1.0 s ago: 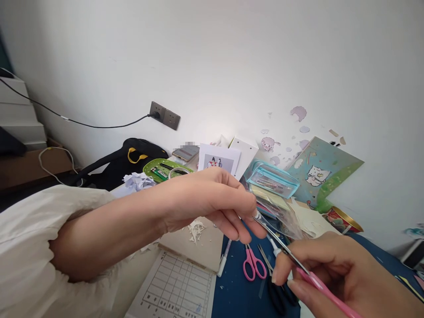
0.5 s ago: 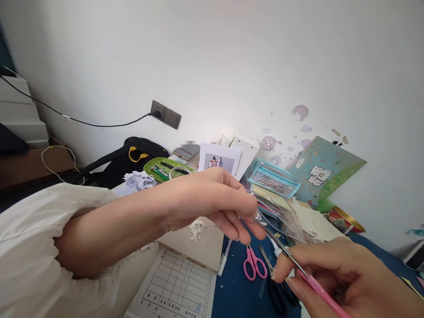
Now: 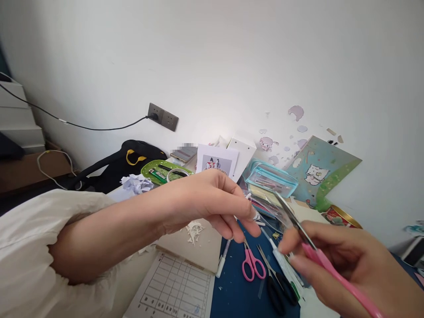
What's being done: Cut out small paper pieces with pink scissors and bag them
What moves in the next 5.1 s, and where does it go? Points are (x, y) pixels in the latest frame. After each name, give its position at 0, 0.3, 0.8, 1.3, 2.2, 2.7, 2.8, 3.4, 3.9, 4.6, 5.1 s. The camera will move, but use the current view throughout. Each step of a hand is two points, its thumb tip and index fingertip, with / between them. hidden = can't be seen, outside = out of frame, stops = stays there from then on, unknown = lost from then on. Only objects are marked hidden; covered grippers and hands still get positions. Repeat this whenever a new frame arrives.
pink-handled scissors: (317, 254) (292, 223) (289, 196) (310, 194) (289, 191) (254, 216) (248, 220) (248, 235) (246, 234) (246, 230) (241, 228)
small white paper cutout: (256, 216) (258, 209) (245, 180) (249, 175) (250, 171) (234, 136) (232, 134) hidden hidden hidden hidden
left hand: (261, 217)/(254, 226) (261, 216)/(258, 225) (249, 199)/(240, 197) (253, 198)/(238, 196) (259, 179)/(237, 189) unknown
right hand: (271, 250)/(272, 252) (264, 209)/(262, 218) (245, 188)/(257, 209) (262, 171)/(251, 185) (264, 184)/(266, 195) (199, 230)/(214, 218) (196, 238)/(208, 225) (209, 246)/(210, 236) (210, 246)/(206, 232) (210, 226)/(193, 234) (212, 230)/(195, 233)

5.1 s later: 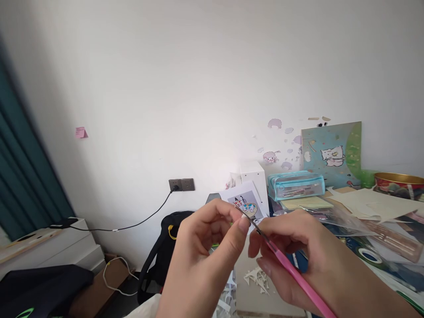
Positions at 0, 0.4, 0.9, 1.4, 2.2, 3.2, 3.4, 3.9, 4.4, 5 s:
pink-handled scissors: (280, 255) (284, 257) (281, 255) (282, 255) (291, 256) (289, 250) (285, 247) (293, 255) stops
small white paper cutout: (245, 217) (247, 218) (246, 217) (246, 217) (250, 221) (248, 214) (247, 211) (251, 221) stops
left hand: (252, 215)/(248, 235) (255, 218)/(249, 239) (256, 217)/(251, 238) (255, 216)/(250, 238) (255, 216)/(250, 235) (254, 216)/(250, 232) (253, 213)/(251, 228) (259, 223)/(253, 240) (262, 226)/(255, 242) (264, 227)/(255, 242)
right hand: (265, 265)/(255, 272) (270, 276)/(256, 269) (270, 263)/(255, 272) (282, 272)/(256, 269) (285, 272)/(262, 269) (290, 268)/(264, 263) (284, 263)/(262, 263) (286, 275)/(266, 269) unknown

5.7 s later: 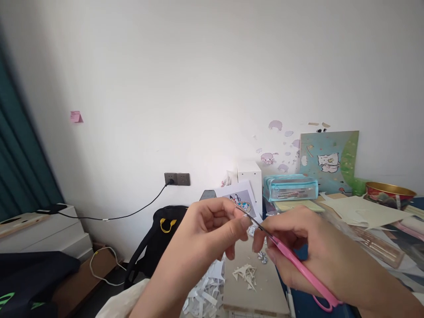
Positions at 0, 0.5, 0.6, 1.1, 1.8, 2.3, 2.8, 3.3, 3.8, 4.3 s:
right hand: (285, 266)/(262, 262) (273, 262)/(263, 260) (274, 268)/(264, 263) (275, 267)/(261, 266) (287, 269)/(265, 263) (270, 260)/(259, 259) (269, 259)/(260, 262) (269, 256)/(260, 262) (279, 261)/(260, 260) (285, 267)/(260, 266)

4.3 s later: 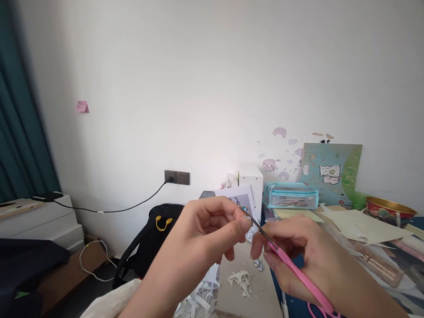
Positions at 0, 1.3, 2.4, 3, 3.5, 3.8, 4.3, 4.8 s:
pink-handled scissors: (281, 254) outside outside outside outside outside outside (300, 316)
small white paper cutout: (248, 218) (260, 299) (260, 299) (260, 299) (262, 303) (261, 303) stops
left hand: (256, 219)/(246, 232) (266, 296)/(262, 313) (264, 298)/(260, 312) (265, 299)/(261, 312) (265, 301)/(261, 316) (266, 303)/(260, 316) (266, 304)/(260, 317) (268, 304)/outside
right hand: (286, 275)/(261, 271) outside outside outside outside outside outside outside/(274, 311)

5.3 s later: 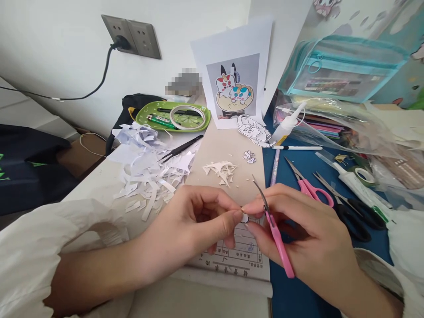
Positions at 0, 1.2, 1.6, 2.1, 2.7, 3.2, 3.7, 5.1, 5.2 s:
pink-handled scissors: (274, 227) (276, 232) (278, 229) (278, 225) (279, 224) (276, 229) (308, 182) hidden hidden
small white paper cutout: (244, 217) (243, 215) (247, 217) (247, 216) (246, 214) (249, 216) (278, 181) (264, 214) (285, 173)
left hand: (249, 214)/(249, 230) (248, 215)/(248, 229) (249, 215)/(250, 230) (248, 216)/(248, 232) (247, 217)/(256, 232) (249, 218)/(258, 236) (244, 213)/(248, 220) (215, 169)/(221, 168) (220, 169)/(226, 162)
right hand: (251, 222)/(252, 220) (257, 221)/(243, 211) (253, 222)/(247, 217) (250, 218)/(251, 212) (251, 217)/(250, 210) (255, 219)/(250, 218) (275, 185)/(279, 178) (284, 214)/(274, 223) (288, 183)/(277, 186)

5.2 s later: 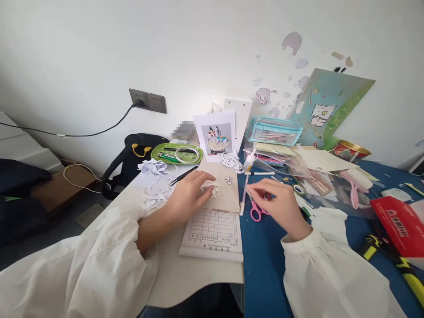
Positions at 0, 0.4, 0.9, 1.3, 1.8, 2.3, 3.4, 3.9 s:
small white paper cutout: (246, 187) (232, 181) hidden hidden hidden hidden hidden hidden
left hand: (212, 186)/(215, 183) (222, 198)/(222, 180) (217, 197)/(221, 189) (201, 179)/(214, 179) (207, 184)/(217, 179) (208, 185)/(216, 180) (216, 186)/(216, 185) (215, 187)/(216, 185)
right hand: (247, 192)/(244, 196) (230, 183)/(232, 183) (234, 184)/(233, 182) (229, 190)/(226, 187) (231, 182)/(227, 179) (247, 219)/(250, 219) (228, 186)/(227, 185) (231, 183)/(229, 183)

